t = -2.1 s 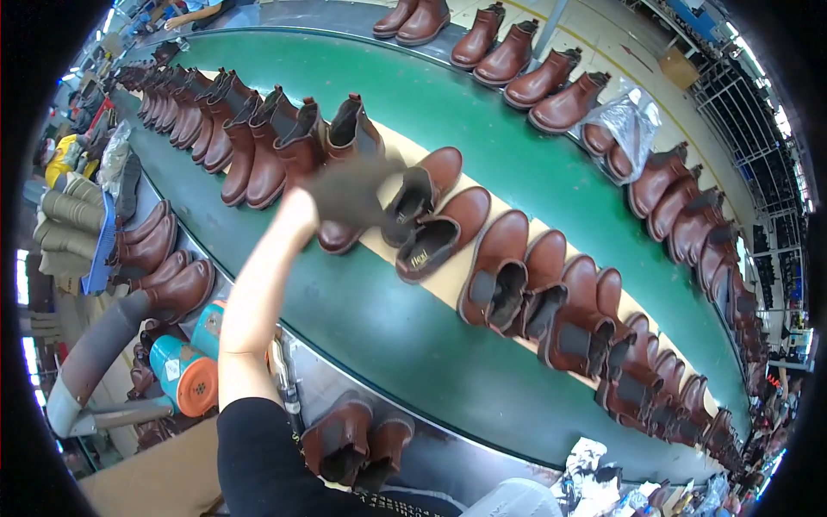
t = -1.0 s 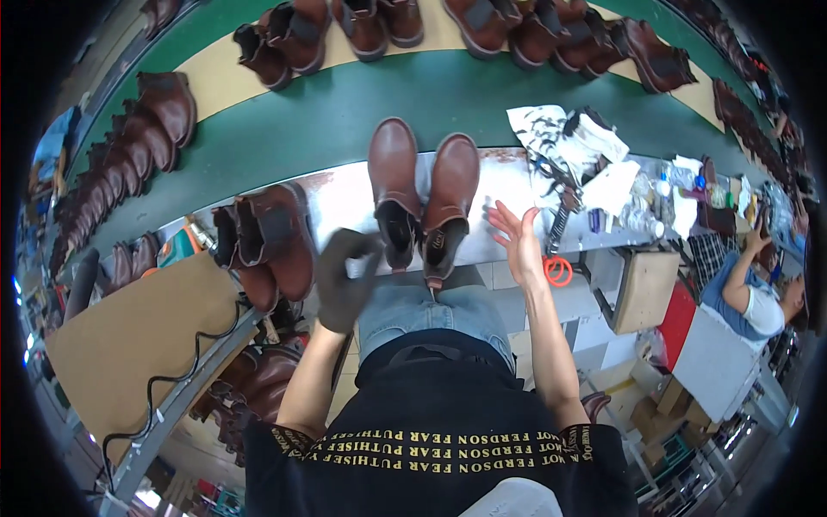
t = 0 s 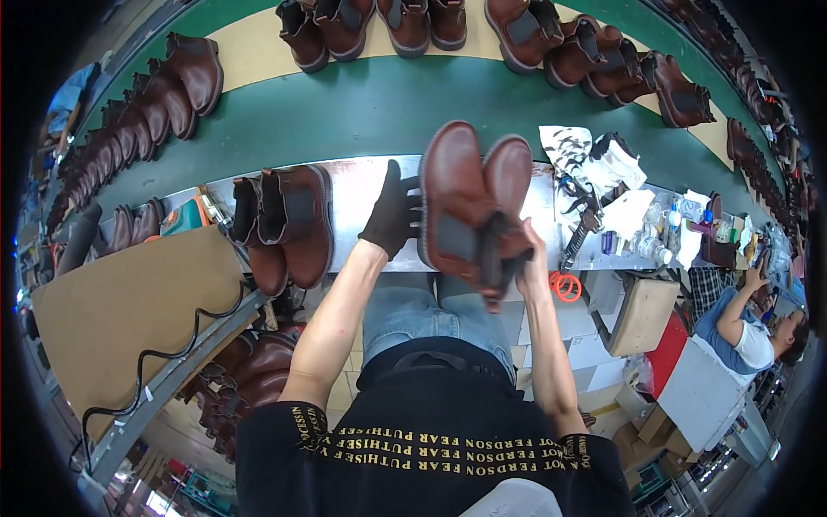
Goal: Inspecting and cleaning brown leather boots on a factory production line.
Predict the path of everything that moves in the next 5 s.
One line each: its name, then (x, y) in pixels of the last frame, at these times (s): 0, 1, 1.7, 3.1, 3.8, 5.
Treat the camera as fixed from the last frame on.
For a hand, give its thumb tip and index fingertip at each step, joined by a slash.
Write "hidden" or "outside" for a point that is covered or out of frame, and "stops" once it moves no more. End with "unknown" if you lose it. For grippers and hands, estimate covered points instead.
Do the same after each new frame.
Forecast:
brown leather boot: (459, 207) (417, 204) (421, 222) (430, 192) (434, 186) (428, 191)
brown leather boot: (508, 187) (478, 209) (474, 234) (485, 190) (482, 160) (479, 199)
spray gun with white-wrapped cup: (598, 191) (598, 191) (598, 191) (581, 159) (530, 151) (590, 195)
left hand: (393, 159)/(431, 182) (429, 179)/(400, 147) (424, 173)/(437, 177) (437, 148)/(445, 130) (437, 131)/(450, 118) (432, 145)/(445, 142)
right hand: (531, 218)/(507, 218) (469, 176)/(503, 153) (575, 238)/(589, 233) (523, 247)/(539, 264) (483, 245)/(500, 255) (540, 261)/(550, 288)

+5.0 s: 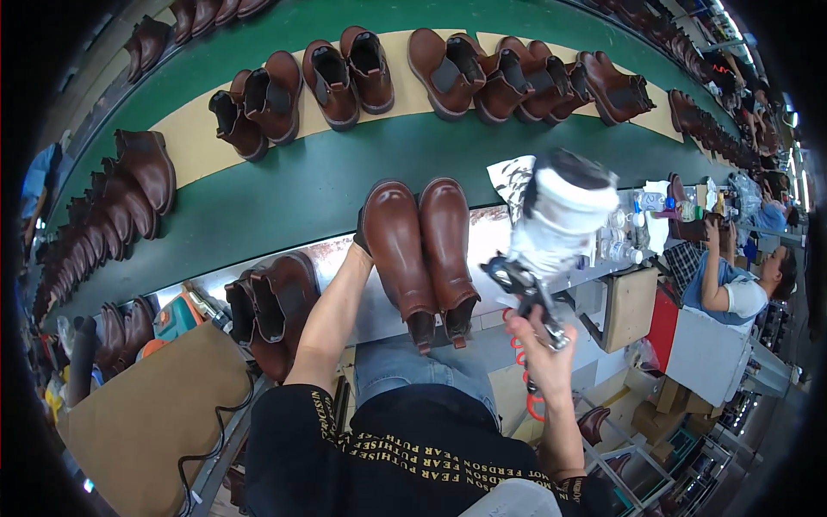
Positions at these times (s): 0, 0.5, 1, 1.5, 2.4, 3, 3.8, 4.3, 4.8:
brown leather boot: (398, 256) (415, 260) (410, 266) (397, 262) (385, 273) (384, 275) (411, 269) (418, 269) (426, 287)
spray gun with white-wrapped cup: (549, 242) (534, 203) (518, 214) (522, 206) stops
yellow sponge block: hidden hidden hidden hidden hidden hidden (539, 180) (411, 229) (381, 241)
white cloth: (575, 228) (575, 228) (575, 228) (575, 223) (544, 259) stops
left hand: (392, 209)/(403, 202) (403, 211)/(412, 200) (385, 233)/(388, 235) (414, 250)/(358, 235) (404, 261)/(363, 236) (403, 260)/(363, 240) (414, 253)/(374, 247) (414, 248)/(379, 248) (419, 249)/(380, 243)
right hand: (515, 311)/(529, 331) (508, 260)/(514, 273) (507, 251)/(512, 245) (561, 236)/(574, 222) (568, 230)/(576, 227) (626, 223)/(629, 210) (554, 174)/(548, 164) (408, 229)/(397, 210) (385, 242)/(369, 225)

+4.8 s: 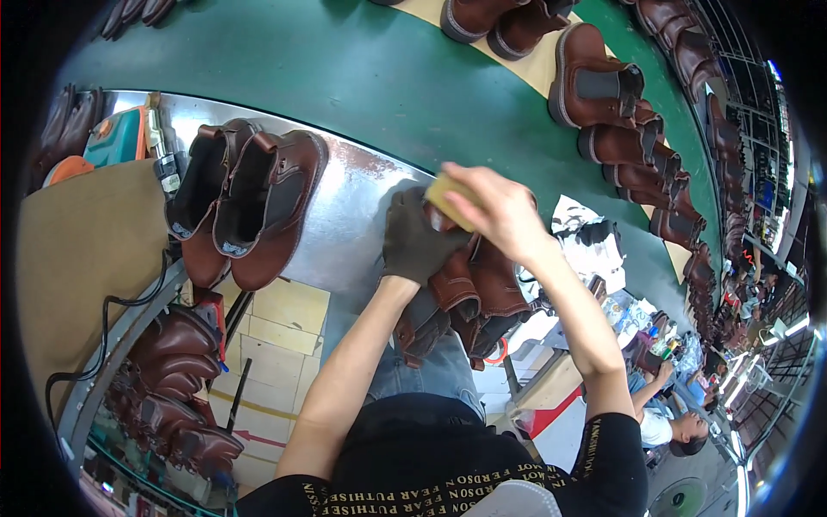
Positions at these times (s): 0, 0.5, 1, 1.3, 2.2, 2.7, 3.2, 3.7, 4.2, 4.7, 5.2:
brown leather boot: (446, 274) (446, 267) (443, 264) (440, 254) (434, 230) (401, 212) (394, 219) (446, 204) (386, 184) (410, 200) (427, 237)
spray gun with white-wrapped cup: (584, 256) (584, 256) (584, 256) (584, 256) (584, 256) (548, 235) (585, 281) (619, 316) (594, 279) (562, 258) (562, 258)
yellow sponge block: (454, 202) (468, 204) (477, 194) (497, 205) (593, 312) stops
left hand: (467, 231)/(427, 193) (466, 232)/(425, 194) (465, 234)/(426, 192) (463, 234)/(421, 192) (429, 204)/(417, 189) (391, 184)/(398, 185) (423, 183)/(441, 155) (416, 118)/(455, 140) (366, 159)/(399, 162) (371, 196)/(388, 208) (449, 275)/(457, 239)
right hand: (455, 205)/(452, 173) (469, 205)/(464, 178) (472, 195)/(474, 166) (488, 202)/(489, 177) (588, 322)/(602, 319) (500, 268)/(507, 266) (524, 340)/(541, 312) (513, 384)/(540, 349) (528, 315)/(526, 315) (497, 296)/(514, 293) (484, 280)/(484, 273)

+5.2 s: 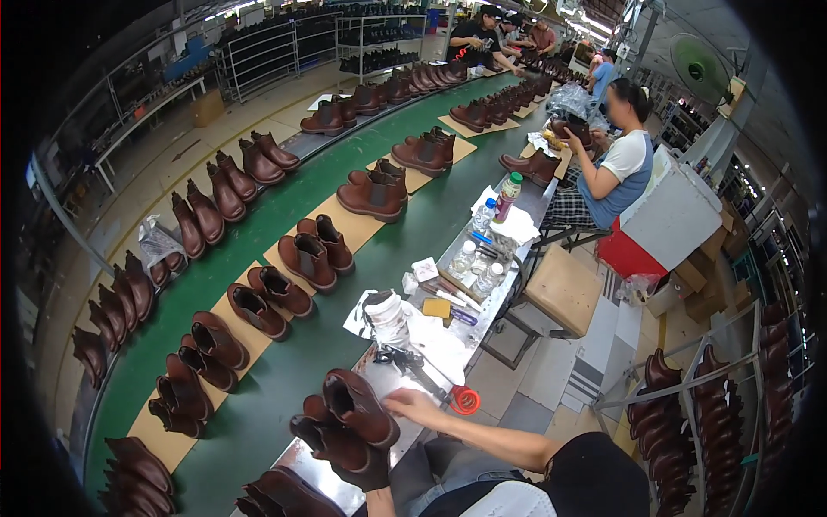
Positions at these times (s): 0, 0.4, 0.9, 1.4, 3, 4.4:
brown leather boot: (331, 442) (311, 402) (303, 403) (306, 400) (293, 402) (319, 452)
brown leather boot: (360, 407) (337, 379) (324, 383) (325, 381) (313, 382) (281, 401)
spray gun with white-wrapped cup: (390, 333) (401, 322) (418, 328) (403, 338) (403, 303) (383, 323)
left hand: (359, 436)/(344, 423) (361, 398)/(332, 394) (303, 426)/(309, 393) (310, 425)/(311, 389) (335, 397)/(301, 378) (333, 441)/(333, 429)
right hand: (388, 404)/(394, 397) (404, 369)/(414, 368) (445, 396)/(437, 383) (446, 408)/(431, 390) (421, 380)/(419, 376) (298, 421)/(290, 408)

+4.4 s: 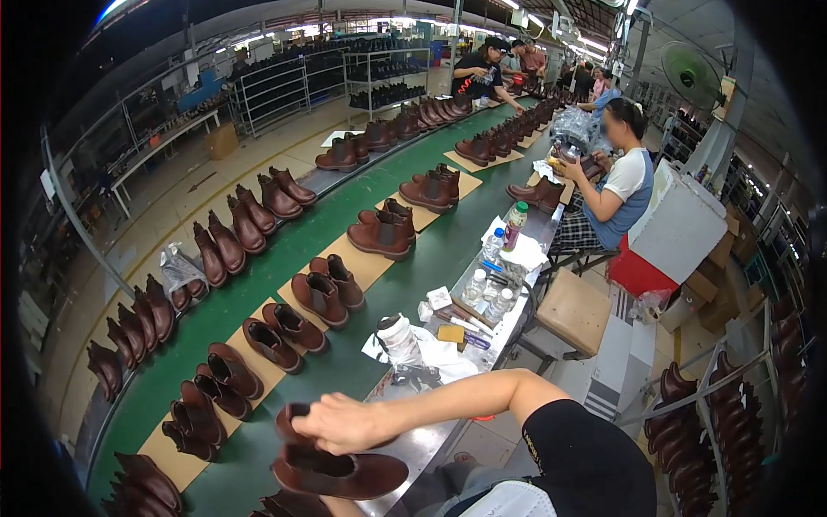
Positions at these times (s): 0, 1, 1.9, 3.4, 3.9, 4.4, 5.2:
brown leather boot: (339, 473) (355, 423) (356, 419) (178, 464) (223, 391) stops
brown leather boot: (304, 424) (326, 452) (327, 451) (163, 483) (210, 413) stops
brown leather boot: (149, 481) (149, 481) (149, 481) (149, 481) (130, 477) (164, 449) (362, 465)
brown leather boot: (149, 507) (149, 507) (149, 507) (149, 507) (138, 500) (178, 432) (387, 438)
left hand: (353, 463)/(353, 452) (320, 429)/(325, 422) (315, 443)/(315, 434) (162, 466)/(164, 460) (136, 466)/(134, 463) (185, 457)/(180, 465) (323, 483)/(346, 480)
right hand: (321, 441)/(314, 429) (426, 393)/(430, 389) (419, 422)/(421, 415) (474, 373)/(475, 372) (488, 372)/(485, 369) (459, 372)/(474, 347) (399, 409)/(401, 419)

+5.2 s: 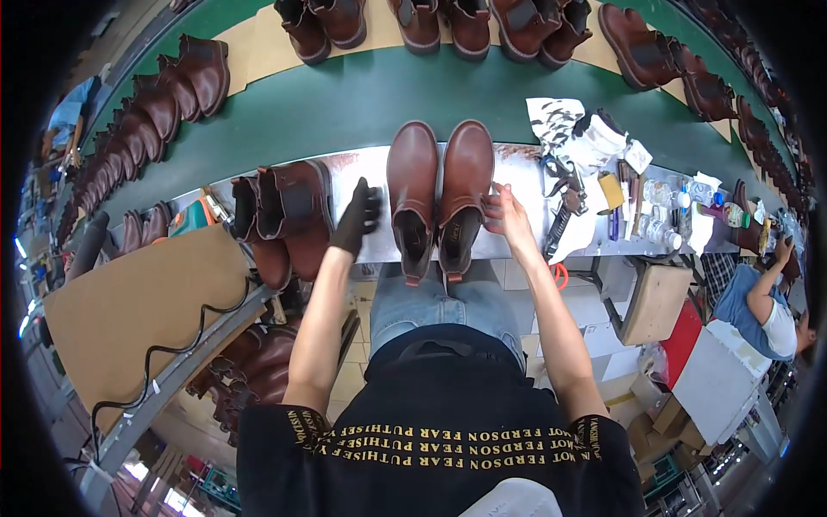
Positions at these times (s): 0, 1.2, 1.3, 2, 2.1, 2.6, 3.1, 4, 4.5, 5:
brown leather boot: (464, 194) (469, 194) (470, 193) (461, 202) (463, 199) (466, 185) (462, 170) (468, 200) (469, 204) (460, 198)
spray gun with white-wrapped cup: (581, 168) (581, 168) (581, 168) (581, 168) (582, 165) (533, 131) (436, 104) (523, 103) (555, 118) (566, 129)
left hand: (357, 180)/(381, 191) (414, 165)/(391, 141) (412, 165)/(391, 141) (401, 149)/(418, 144) (401, 146)/(417, 140) (407, 145)/(418, 134) (421, 144)/(433, 129) (412, 146)/(423, 143) (409, 151)/(419, 148) (404, 146)/(413, 145)
right hand: (507, 186)/(492, 190) (455, 169)/(494, 139) (458, 170)/(495, 140) (549, 229)/(576, 222) (555, 223)/(567, 216) (496, 250)/(502, 236) (452, 236)/(473, 243) (497, 216)/(511, 235) (511, 223)/(522, 236) (519, 210)/(520, 234)

